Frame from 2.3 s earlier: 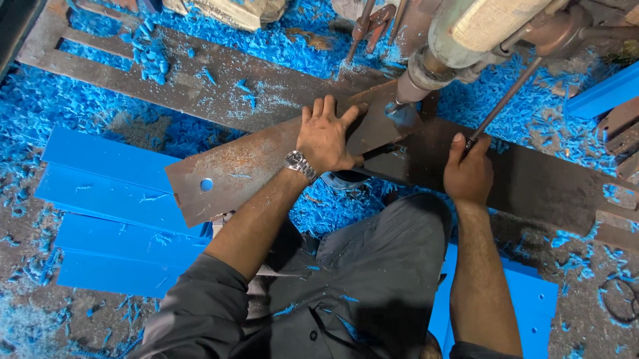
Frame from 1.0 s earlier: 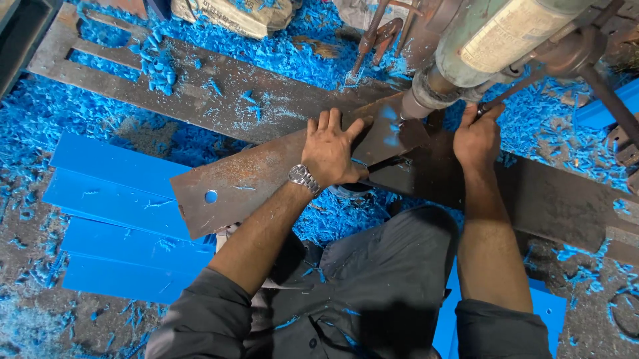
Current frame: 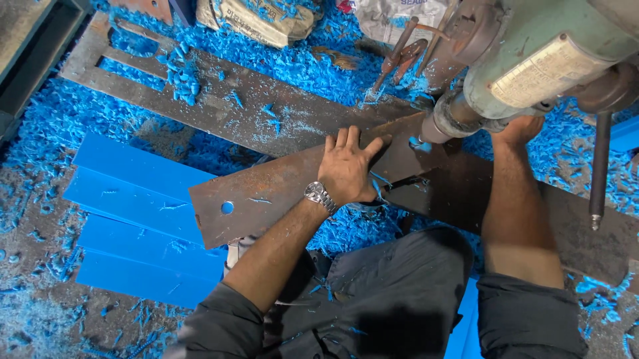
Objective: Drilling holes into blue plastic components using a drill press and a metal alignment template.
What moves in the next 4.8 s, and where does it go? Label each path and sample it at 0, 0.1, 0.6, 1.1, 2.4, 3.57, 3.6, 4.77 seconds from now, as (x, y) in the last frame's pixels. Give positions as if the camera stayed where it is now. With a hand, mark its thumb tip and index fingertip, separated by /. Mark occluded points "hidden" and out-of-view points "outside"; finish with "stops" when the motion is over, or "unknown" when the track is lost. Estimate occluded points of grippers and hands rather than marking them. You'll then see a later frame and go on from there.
drill press feed handle: (544, 112) (545, 107) (568, 118) (605, 148) (598, 148) (578, 143) (575, 146) (580, 146)
right hand: (493, 97)/(510, 83) (491, 91)/(513, 78) (553, 113)/(558, 115) (571, 127)/(559, 148) (573, 134)/(552, 153) (562, 134)/(542, 151) (562, 133)/(543, 150) (552, 144)/(547, 156)

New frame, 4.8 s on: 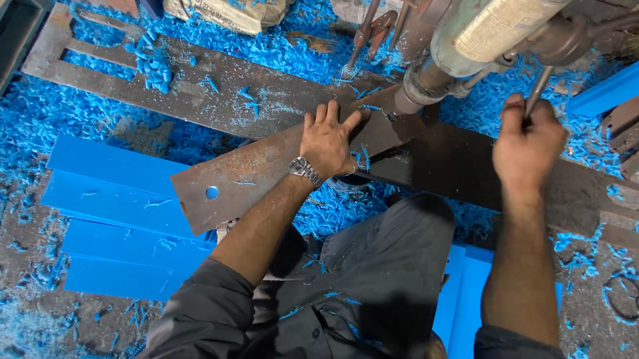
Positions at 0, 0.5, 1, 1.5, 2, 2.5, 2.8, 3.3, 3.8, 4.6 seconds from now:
rusty metal template with two holes: (290, 160) (290, 163) (279, 201) (288, 217) (304, 225) (302, 211) (403, 143) (362, 234) (273, 196) (262, 193)
blue plastic strip: hidden hidden hidden hidden hidden (292, 167) (442, 92) (375, 195) hidden hidden
drill press feed handle: (536, 95) (533, 106) (531, 116) (496, 106) (496, 106) (496, 106) (496, 106) (496, 106) (496, 106) (497, 95)
left hand: (351, 163)/(362, 112) (348, 171)/(365, 118) (330, 220)/(362, 171) (326, 259)/(370, 225) (338, 280)/(379, 259) (284, 279)/(290, 256) (340, 274)/(306, 208) (297, 261)/(320, 215) (252, 247)/(258, 180) (312, 210)/(310, 152)

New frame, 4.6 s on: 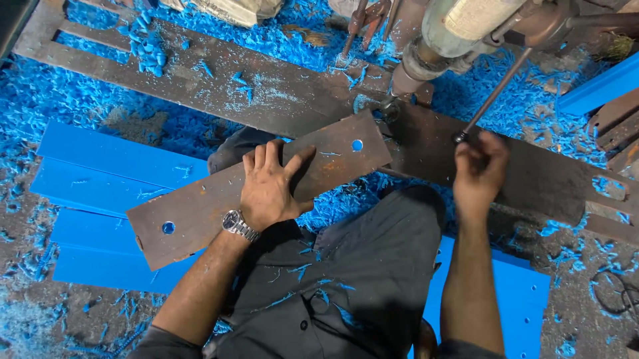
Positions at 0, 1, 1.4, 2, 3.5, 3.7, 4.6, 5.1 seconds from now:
rusty metal template with two holes: (262, 187) (293, 151) (292, 147) (294, 146) (295, 148) stops
drill press feed handle: (496, 92) (566, 83) (607, 78) (545, 120) (548, 118) (562, 111) (520, 111) (516, 107)
left hand: (311, 205)/(311, 146) (329, 177)/(346, 115) (351, 166)/(356, 102) (356, 160)/(361, 96) stops

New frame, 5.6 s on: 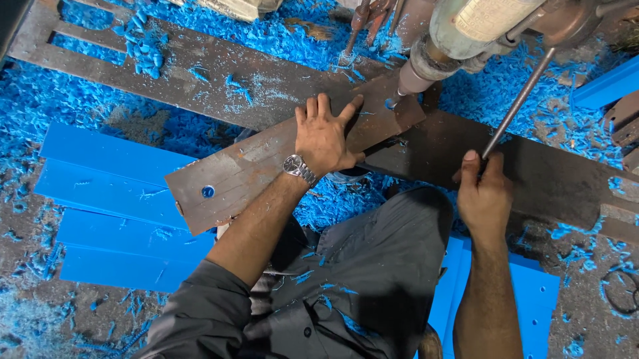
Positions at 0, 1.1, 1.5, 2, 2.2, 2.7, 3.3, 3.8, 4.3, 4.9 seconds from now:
drill press feed handle: (518, 104) (514, 95) (515, 92) (509, 88) (511, 88) (512, 85) (512, 79) (518, 64) (514, 65) (523, 64)
right hand: (468, 153)/(474, 164) (463, 135)/(477, 136) (462, 129)/(478, 127) (460, 120)/(472, 124) (463, 115)/(475, 117) (463, 106)/(478, 107) (468, 89)/(489, 88) (476, 79)/(502, 62) (465, 60)/(475, 43) (468, 50)/(484, 27)

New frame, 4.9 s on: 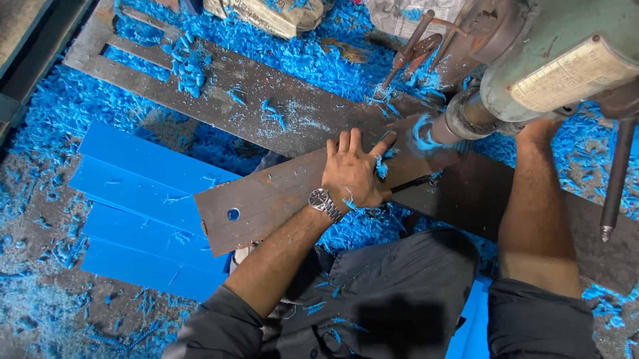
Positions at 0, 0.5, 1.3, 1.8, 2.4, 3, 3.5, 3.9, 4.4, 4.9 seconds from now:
drill press feed handle: (569, 115) (589, 116) (620, 219) outside (621, 171) (613, 170) (598, 163) (594, 152) (633, 189) outside
right hand: (511, 93)/(531, 70) (521, 70)/(540, 50) (637, 158)/(586, 171) (599, 147)/(579, 176) (594, 151)/(568, 172) (587, 146)/(565, 157) (576, 138)/(557, 149) (574, 126)/(559, 124) (593, 168)/(577, 175) outside

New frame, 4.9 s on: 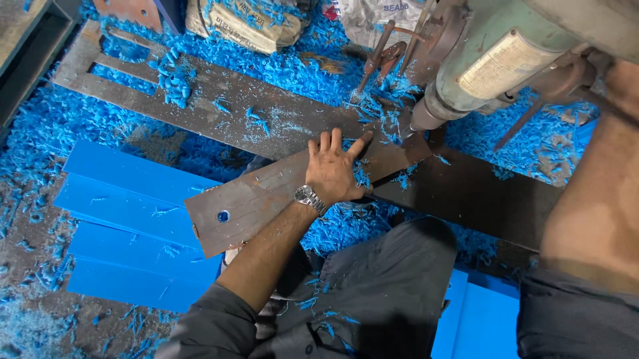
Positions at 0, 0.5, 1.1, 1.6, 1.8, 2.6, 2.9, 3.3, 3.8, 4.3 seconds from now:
rusty metal template with two holes: (306, 182) (287, 206) (295, 273) (292, 270) (314, 282) (341, 275) (337, 290) (344, 291) (351, 220) (342, 236)
blue plastic strip: hidden hidden hidden hidden hidden hidden hidden hidden (334, 292) (314, 285)
drill press feed handle: (599, 100) (494, 166) stops
left hand: (368, 191)/(369, 129) (345, 228)/(355, 167) (325, 302)/(361, 254) (323, 311)/(365, 261) (354, 334)/(396, 281) (262, 238)/(257, 216) (210, 252)/(205, 250) (208, 264)/(205, 258) (230, 198)/(226, 191) (257, 228)/(252, 216)
right hand: outside/(618, 42) (569, 140)/(544, 144) (376, 272)/(388, 263) (423, 262)/(427, 249) (441, 285)/(444, 276) (449, 292)/(461, 294) (454, 294)/(464, 308) (476, 297)/(473, 311) (470, 239)/(475, 244) (334, 326)/(334, 273)

